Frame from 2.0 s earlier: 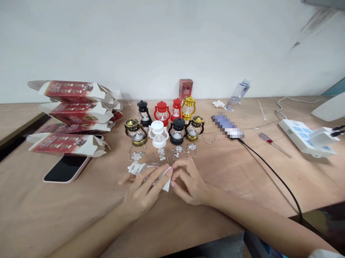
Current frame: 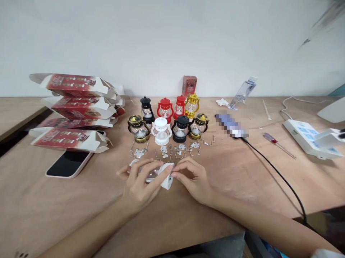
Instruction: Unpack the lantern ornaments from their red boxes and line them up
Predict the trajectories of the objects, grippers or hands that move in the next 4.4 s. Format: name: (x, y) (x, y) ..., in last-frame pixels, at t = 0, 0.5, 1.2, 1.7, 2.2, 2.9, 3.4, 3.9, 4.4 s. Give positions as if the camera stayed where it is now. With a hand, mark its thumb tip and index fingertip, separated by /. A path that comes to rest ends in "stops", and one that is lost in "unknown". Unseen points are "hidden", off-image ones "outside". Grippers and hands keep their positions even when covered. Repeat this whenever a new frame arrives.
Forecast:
small white battery cover: hidden hidden (174, 175) (208, 136) (204, 136) stops
left hand: (160, 172)/(170, 167) (162, 173)/(174, 168) (158, 167)/(170, 160) (156, 167)/(165, 156) (164, 170)/(170, 160) (165, 173)/(172, 165) (162, 170)/(170, 163) stops
right hand: (174, 173)/(173, 174) (174, 173)/(176, 177) (181, 168)/(180, 173) (212, 133)/(213, 136) (173, 173)/(172, 176) (170, 178)/(175, 181) (170, 176)/(172, 177) (171, 174)/(171, 179) (171, 173)/(172, 177)

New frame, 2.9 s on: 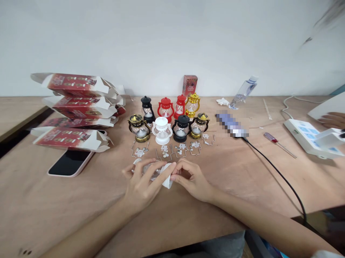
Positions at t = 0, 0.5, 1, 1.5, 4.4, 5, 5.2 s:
left hand: (165, 172)/(173, 164) (162, 169)/(171, 162) (163, 169)/(172, 162) (164, 169)/(171, 160) (163, 176)/(174, 180) (166, 173)/(176, 176) (166, 174)/(177, 177)
right hand: (171, 177)/(175, 180) (171, 175)/(173, 176) (172, 173)/(172, 178) (172, 172)/(172, 176) (172, 175)/(169, 177) (219, 130)/(214, 128) (217, 131)/(209, 128)

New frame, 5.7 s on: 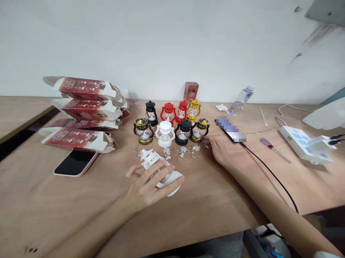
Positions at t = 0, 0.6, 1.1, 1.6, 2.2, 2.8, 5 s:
white lantern: (160, 171) (166, 177) (211, 165) (215, 125) stops
left hand: (172, 177)/(181, 179) (176, 188)/(186, 191) (178, 197)/(195, 197) (162, 162)/(153, 142) (162, 143)/(132, 121) (161, 145)/(146, 126) (159, 160)/(158, 151)
right hand: (210, 138)/(201, 138) (203, 153)/(198, 147) (210, 156)/(204, 146) (210, 119)/(214, 113) (200, 141)/(214, 124) (205, 137)/(214, 121) unknown

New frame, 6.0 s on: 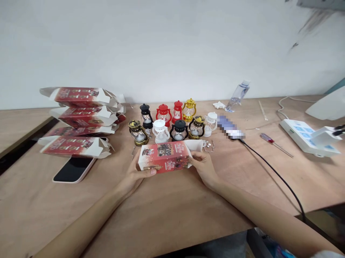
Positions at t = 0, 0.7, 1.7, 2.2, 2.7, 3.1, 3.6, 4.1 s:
red Christmas lantern box: (164, 157) (162, 151) (157, 163) (145, 189) (128, 228) (128, 233) (126, 234) (125, 233)
shiny gold lantern: hidden (215, 141) (230, 140) stops
left hand: (157, 170)/(152, 148) (152, 164)/(149, 144) (131, 148)/(148, 147) unknown
right hand: (184, 156)/(184, 161) (238, 134)/(238, 135) (199, 176)/(188, 167) (162, 188)/(155, 175) (168, 214)/(160, 192) outside/(165, 202) (173, 221)/(167, 198) outside/(149, 218)

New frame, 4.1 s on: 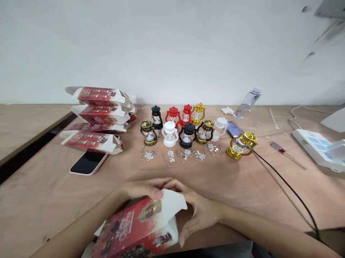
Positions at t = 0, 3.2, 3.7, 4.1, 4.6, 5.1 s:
red Christmas lantern box: (137, 226) (67, 177) (58, 183) (46, 192) (46, 192) (55, 212)
shiny gold lantern: (241, 145) hidden (244, 147) (218, 169) (188, 172) (189, 172)
left hand: (163, 200)/(176, 196) (74, 189)/(67, 168) unknown

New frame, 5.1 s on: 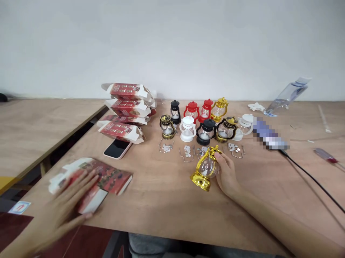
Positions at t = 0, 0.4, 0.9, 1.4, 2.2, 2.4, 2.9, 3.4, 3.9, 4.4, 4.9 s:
red Christmas lantern box: (94, 183) (89, 185) (91, 198) (82, 182) (82, 200) stops
empty red box with open flaps: (121, 132) (121, 132) (121, 132) (121, 132) (120, 131) (122, 141) (117, 136) (121, 131) (121, 130) (124, 130) (121, 139)
left hand: (94, 207)/(96, 178) (81, 216)/(78, 182) (87, 233)/(91, 186) (73, 190)/(86, 168) (118, 134)/(123, 122) (116, 150)/(122, 141) (112, 148)/(113, 127) (127, 142)/(125, 122) (132, 140)/(128, 121) (127, 138)/(126, 126) (128, 152)/(127, 134)

